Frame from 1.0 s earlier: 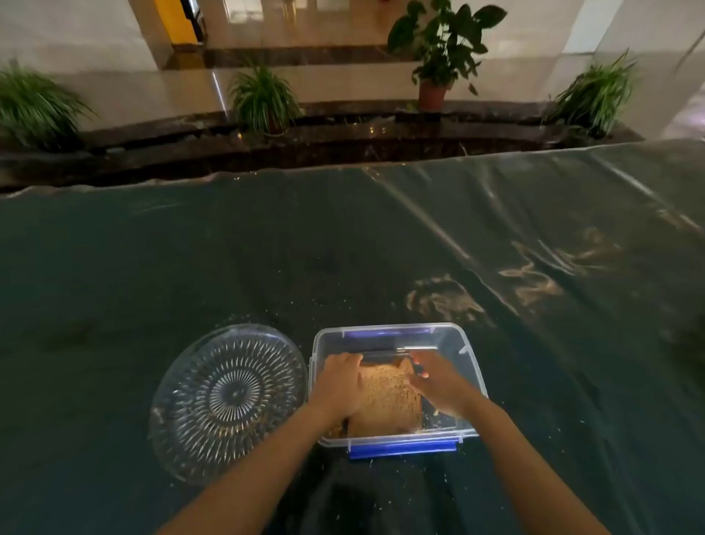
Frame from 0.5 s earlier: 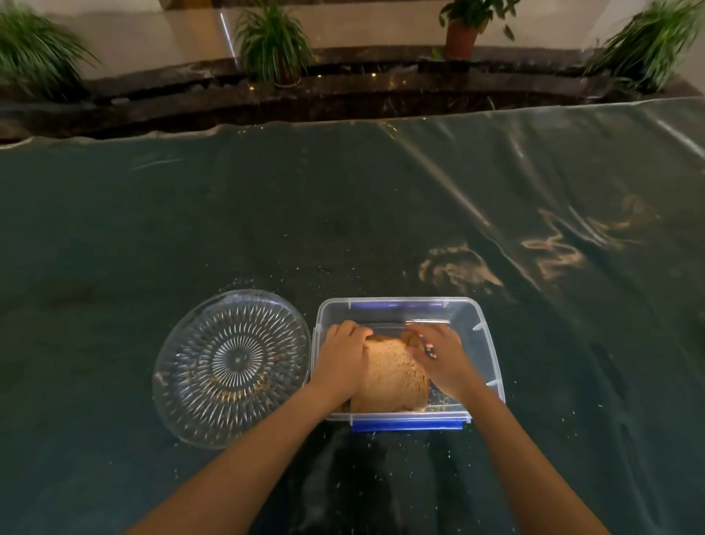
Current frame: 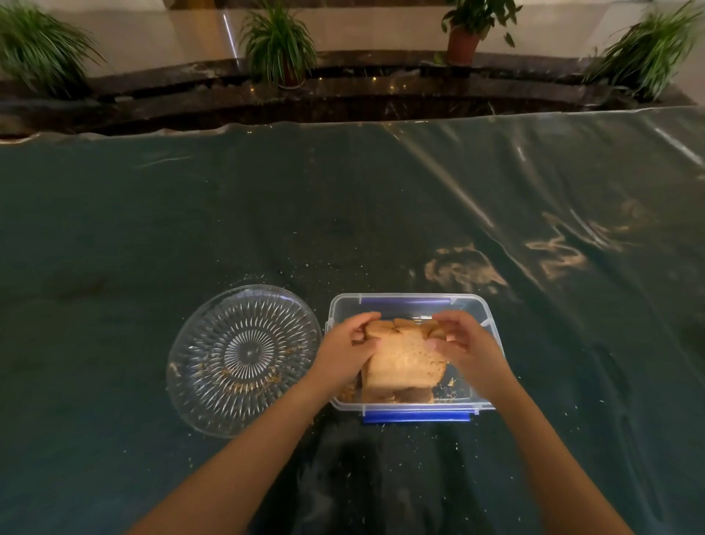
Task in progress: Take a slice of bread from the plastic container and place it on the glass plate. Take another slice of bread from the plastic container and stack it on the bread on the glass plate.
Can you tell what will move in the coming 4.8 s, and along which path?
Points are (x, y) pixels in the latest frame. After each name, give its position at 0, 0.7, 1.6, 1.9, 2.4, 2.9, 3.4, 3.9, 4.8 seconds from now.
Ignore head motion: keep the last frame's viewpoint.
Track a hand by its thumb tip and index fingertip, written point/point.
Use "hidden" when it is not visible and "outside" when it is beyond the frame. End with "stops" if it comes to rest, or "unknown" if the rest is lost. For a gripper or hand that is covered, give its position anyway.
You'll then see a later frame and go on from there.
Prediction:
brown bread slice: (402, 355) (267, 334) (253, 336) (241, 334) (241, 334) (241, 334) (241, 334) (241, 334) hidden
cracked brown bread slice: (399, 395) (399, 395) (399, 395) (399, 395) (399, 395) (399, 367) (397, 350) (369, 324) (219, 340)
left hand: (376, 340)/(381, 312) (222, 314)/(227, 307) (229, 299)/(230, 277) (324, 296)/(325, 280) (387, 336)/(387, 336) (368, 334)/(378, 339) (373, 313)/(370, 297) (343, 287)/(348, 275) (217, 328)/(225, 310)
right hand: (427, 346)/(429, 325) (268, 300)/(278, 289) (283, 280)/(291, 277) (371, 278)/(370, 284) (426, 327)/(428, 332) (406, 334)/(410, 329) (422, 307)/(420, 301) (401, 269)/(402, 267) (258, 303)/(271, 295)

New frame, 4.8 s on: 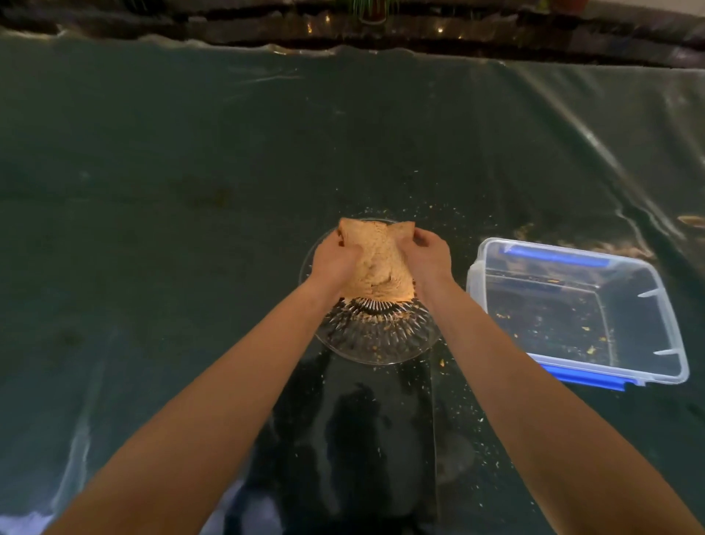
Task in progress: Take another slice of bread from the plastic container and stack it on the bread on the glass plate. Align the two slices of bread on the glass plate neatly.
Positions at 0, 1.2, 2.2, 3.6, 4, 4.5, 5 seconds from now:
cracked brown bread slice: (377, 263) (376, 248) (376, 266) (377, 308) (377, 307) (377, 314) (378, 316)
left hand: (357, 253)/(360, 237) (358, 244)/(350, 225) (359, 262)/(347, 236) (358, 297)/(341, 269) (360, 293)/(347, 269) (357, 294)/(346, 277) (356, 280)/(342, 254)
right hand: (401, 234)/(407, 229) (382, 245)/(396, 225) (388, 265)/(406, 235) (393, 294)/(410, 273) (391, 290)/(405, 272) (393, 294)/(408, 276) (398, 274)/(414, 254)

